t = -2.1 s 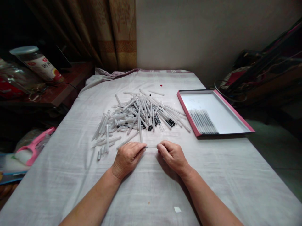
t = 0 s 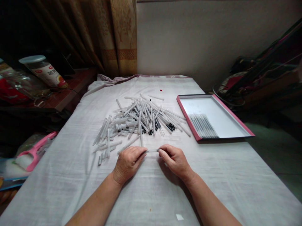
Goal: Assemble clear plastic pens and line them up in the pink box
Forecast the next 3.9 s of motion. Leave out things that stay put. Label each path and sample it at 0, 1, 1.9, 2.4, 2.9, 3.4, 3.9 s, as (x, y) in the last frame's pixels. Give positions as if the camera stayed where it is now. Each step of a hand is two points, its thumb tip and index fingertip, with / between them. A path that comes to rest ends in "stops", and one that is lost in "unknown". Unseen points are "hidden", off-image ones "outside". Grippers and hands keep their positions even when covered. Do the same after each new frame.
clear plastic pen: (151, 151) (151, 152) (147, 148) (159, 142) (159, 142) (157, 142) (156, 142)
left hand: (145, 155)/(147, 151) (146, 155)/(149, 152) (126, 137)/(119, 127) (118, 126)/(118, 120) (130, 141)/(130, 138) (131, 140)/(132, 137) (138, 145)/(140, 141)
right hand: (160, 151)/(159, 155) (158, 151)/(156, 153) (160, 148)/(160, 154) (171, 139)/(169, 140) stops

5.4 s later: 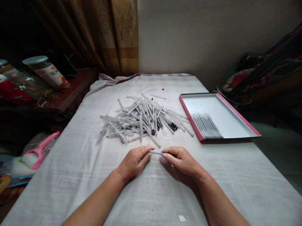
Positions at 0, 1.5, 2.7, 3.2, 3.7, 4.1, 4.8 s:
clear plastic pen: (157, 153) hidden (220, 125) stops

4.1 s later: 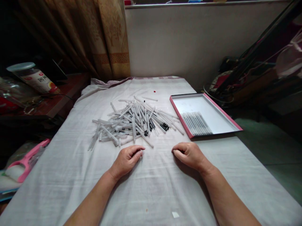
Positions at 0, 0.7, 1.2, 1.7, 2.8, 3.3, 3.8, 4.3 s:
thin ink refill: hidden hidden hidden hidden hidden hidden (159, 130) (169, 130)
left hand: (141, 152)/(144, 150) (141, 152)/(144, 150) (139, 150)/(143, 150) (130, 143)/(134, 139) (142, 149)/(144, 144) stops
right hand: (177, 150)/(173, 153) (182, 147)/(178, 150) (183, 142)/(179, 143) (181, 140)/(177, 140) (160, 132)/(159, 132) (159, 134)/(159, 136) (160, 135)/(161, 136) (177, 130)/(176, 130)

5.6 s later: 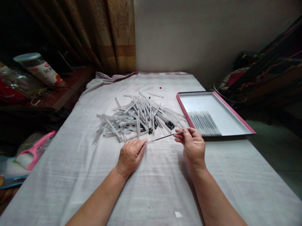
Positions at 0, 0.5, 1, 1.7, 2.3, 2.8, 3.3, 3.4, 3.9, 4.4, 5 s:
clear plastic pen: (148, 143) (149, 142) (148, 143) (149, 145) (151, 145) (151, 146) stops
thin ink refill: (163, 137) (155, 141) hidden hidden hidden hidden hidden hidden hidden hidden hidden
black pen tip: hidden hidden hidden (175, 126) (157, 144) (157, 146) (157, 147) (157, 147) (159, 146) (157, 148) (157, 148)
left hand: (145, 147)/(147, 141) (146, 147)/(147, 140) (145, 146)/(148, 140) (146, 148)/(148, 143) (147, 148)/(149, 143) (147, 149)/(150, 144) stops
right hand: (184, 129)/(183, 131) (159, 143)/(153, 140) (170, 136)/(167, 130) (176, 128)/(176, 127) (159, 147)/(156, 144) (159, 148)/(155, 147) (158, 147)/(156, 150) (158, 147)/(157, 151) (158, 149)/(156, 147) (159, 147)/(159, 154) (158, 148)/(157, 152)

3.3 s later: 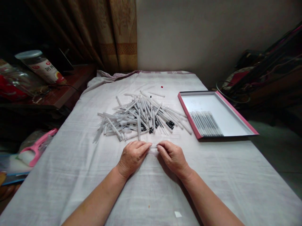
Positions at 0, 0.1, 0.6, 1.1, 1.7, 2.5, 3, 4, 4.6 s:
left hand: (149, 149)/(152, 144) (149, 150)/(152, 145) (149, 149)/(152, 144) (149, 150)/(153, 145) (148, 149)/(152, 145) (149, 149)/(152, 145) (145, 147)/(145, 149) (142, 146)/(142, 142) (125, 138)/(129, 134)
right hand: (158, 146)/(157, 149) (159, 146)/(157, 150) (159, 148)/(157, 146) (159, 146)/(160, 153) (159, 147)/(158, 151) (159, 147)/(157, 152) (164, 143)/(163, 150) (159, 147)/(157, 148) (161, 146)/(159, 147)

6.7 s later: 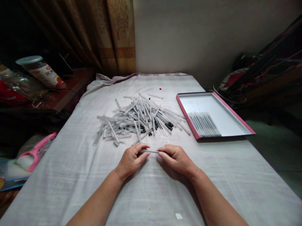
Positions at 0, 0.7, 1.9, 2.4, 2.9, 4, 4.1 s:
clear plastic pen: (153, 151) (219, 120) (218, 124) stops
clear pen barrel: hidden hidden hidden (167, 126) (161, 142) (148, 142) (148, 142)
left hand: (148, 153)/(149, 147) (145, 150)/(148, 146) (145, 151)/(149, 148) (146, 152)/(149, 149) (146, 153)/(148, 141) (141, 147)/(145, 142) (141, 147)/(145, 142)
right hand: (160, 152)/(156, 154) (219, 122)/(218, 121) (178, 129)/(176, 129) (173, 132)/(173, 133) (176, 136)/(174, 138) (175, 133)/(176, 134) (173, 134)/(175, 133)

